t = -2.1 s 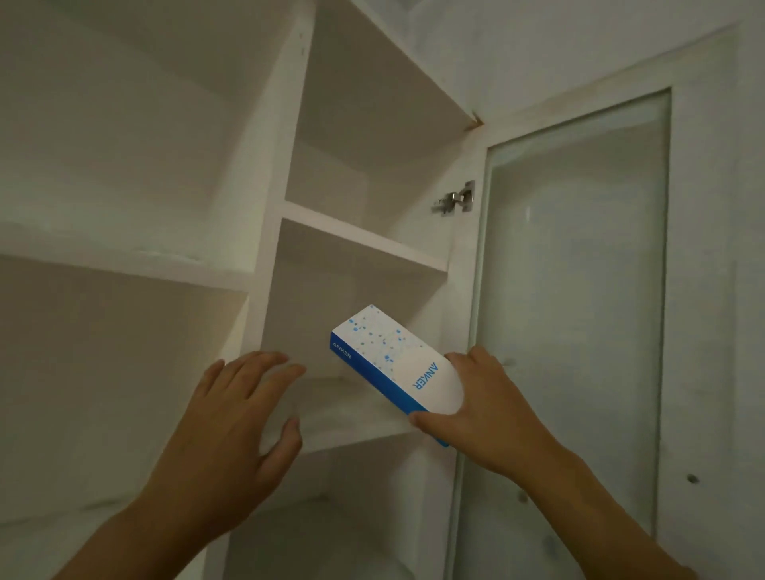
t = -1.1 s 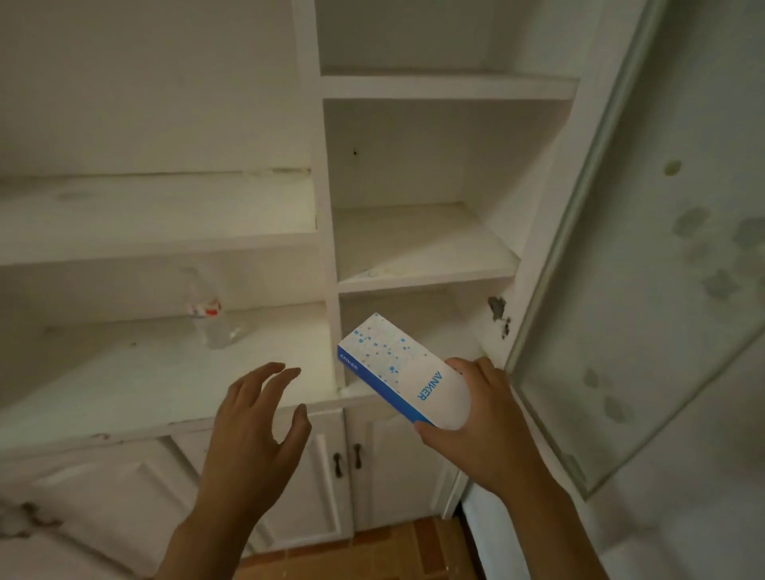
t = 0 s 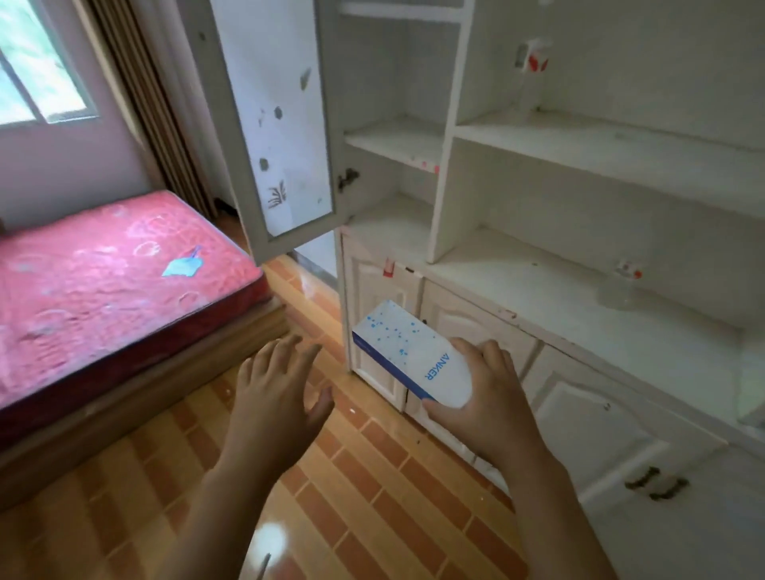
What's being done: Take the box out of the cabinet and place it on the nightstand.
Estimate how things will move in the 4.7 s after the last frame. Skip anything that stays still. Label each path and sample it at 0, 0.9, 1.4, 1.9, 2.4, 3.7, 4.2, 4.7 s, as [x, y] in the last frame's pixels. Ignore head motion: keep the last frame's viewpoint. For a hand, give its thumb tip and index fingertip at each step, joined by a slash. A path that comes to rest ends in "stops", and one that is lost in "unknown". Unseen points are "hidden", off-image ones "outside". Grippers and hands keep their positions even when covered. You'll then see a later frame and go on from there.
white and blue Anker box: [412, 356] outside outside outside outside outside outside outside
left hand: [331, 387]/[319, 346] outside outside outside outside outside outside outside
right hand: [418, 403]/[452, 338] [2, 390]/[2, 328] outside outside outside outside outside outside

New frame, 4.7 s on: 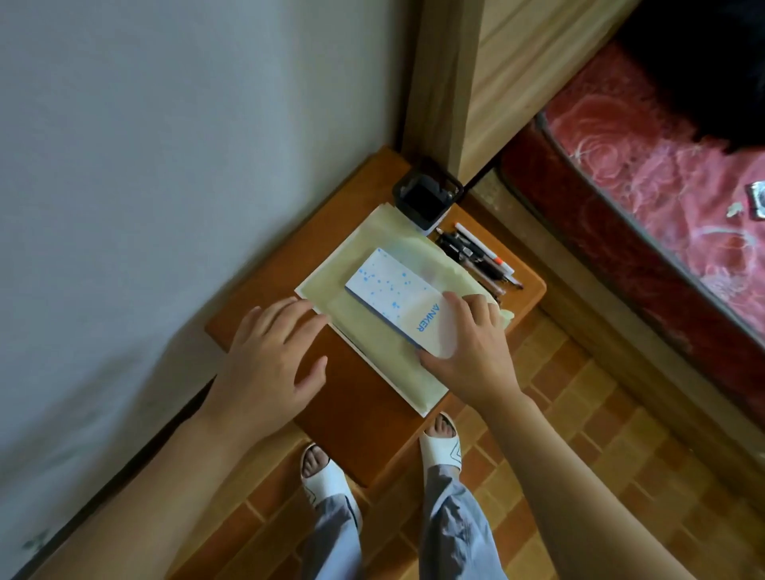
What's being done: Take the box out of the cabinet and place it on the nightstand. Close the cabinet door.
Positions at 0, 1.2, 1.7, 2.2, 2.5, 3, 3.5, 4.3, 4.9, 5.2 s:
white and blue Anker box: [403, 303] [420, 323] [420, 323] [420, 323] [420, 323] [420, 323] hidden hidden hidden hidden
left hand: [319, 358]/[324, 320] [312, 367]/[301, 290] unknown
right hand: [413, 348]/[446, 293] [489, 346]/[510, 262] unknown

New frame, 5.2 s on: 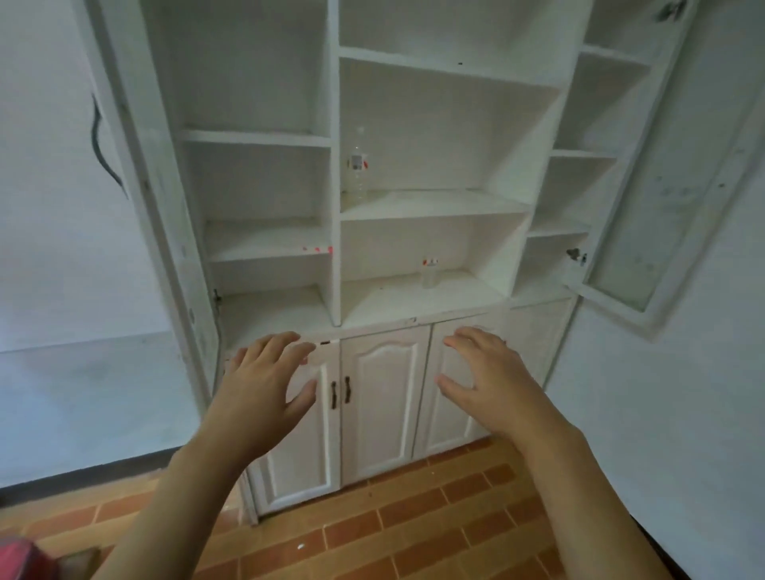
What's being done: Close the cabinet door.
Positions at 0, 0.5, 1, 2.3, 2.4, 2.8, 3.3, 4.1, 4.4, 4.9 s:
white glass cabinet door with yellow and red stickers: [153, 185] [153, 185] [153, 185] [238, 156] [244, 156] [262, 158] [256, 164] [256, 170] [258, 178] [258, 178]
left hand: [315, 380]/[313, 347] [196, 330]/[182, 299] [155, 301]/[135, 272] [258, 261]/[259, 230] [272, 255]/[274, 227] [305, 240]/[305, 217] [306, 231]/[309, 213] [296, 224]/[303, 207] [305, 222]/[308, 210] [382, 238]/[387, 226]
right hand: [438, 371]/[444, 333] [297, 290]/[292, 258] [202, 249]/[177, 211] [280, 203]/[272, 177] [297, 200]/[288, 174] [336, 200]/[327, 171] [338, 194]/[333, 168] [332, 194]/[330, 166] [346, 208]/[345, 182] [425, 241]/[427, 221]

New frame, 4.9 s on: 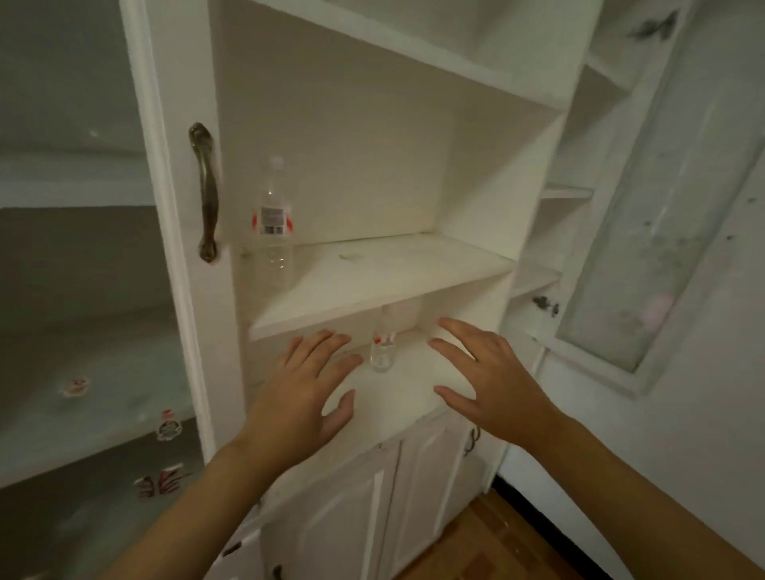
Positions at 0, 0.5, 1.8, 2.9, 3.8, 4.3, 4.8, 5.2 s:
white glass cabinet door with clustered small stickers: [672, 203] [672, 203] [672, 203] [672, 203] [673, 216] [650, 205] [613, 192] [597, 186]
left hand: [351, 391]/[357, 359] [554, 394]/[555, 365] [628, 302]/[626, 291] [706, 278]/[697, 260] [705, 283]/[682, 266] [663, 275]/[649, 261] [603, 265]/[586, 250] [578, 260]/[553, 244]
right hand: [437, 385]/[434, 342] [655, 419]/[647, 380] [714, 324]/[719, 310] [743, 274]/[743, 251] [725, 259]/[723, 238] [677, 236]/[684, 209] [617, 223]/[624, 195] [590, 232]/[602, 194]

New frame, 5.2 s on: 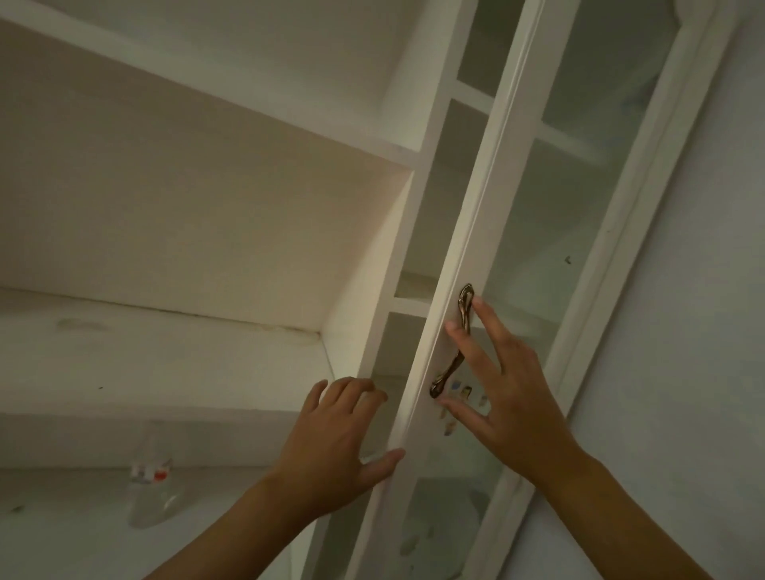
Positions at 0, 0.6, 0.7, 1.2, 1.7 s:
white glass cabinet door with clustered small stickers: [516, 313] [502, 303] [501, 302] [502, 307] [492, 312]
left hand: [404, 448]/[385, 397] [374, 422]/[357, 392] [371, 422]/[353, 394] [367, 424]/[351, 402] [359, 417]/[345, 403]
right hand: [440, 396]/[456, 320] [400, 387]/[413, 314] [399, 386]/[410, 314] [395, 383]/[407, 315] [392, 383]/[401, 311]

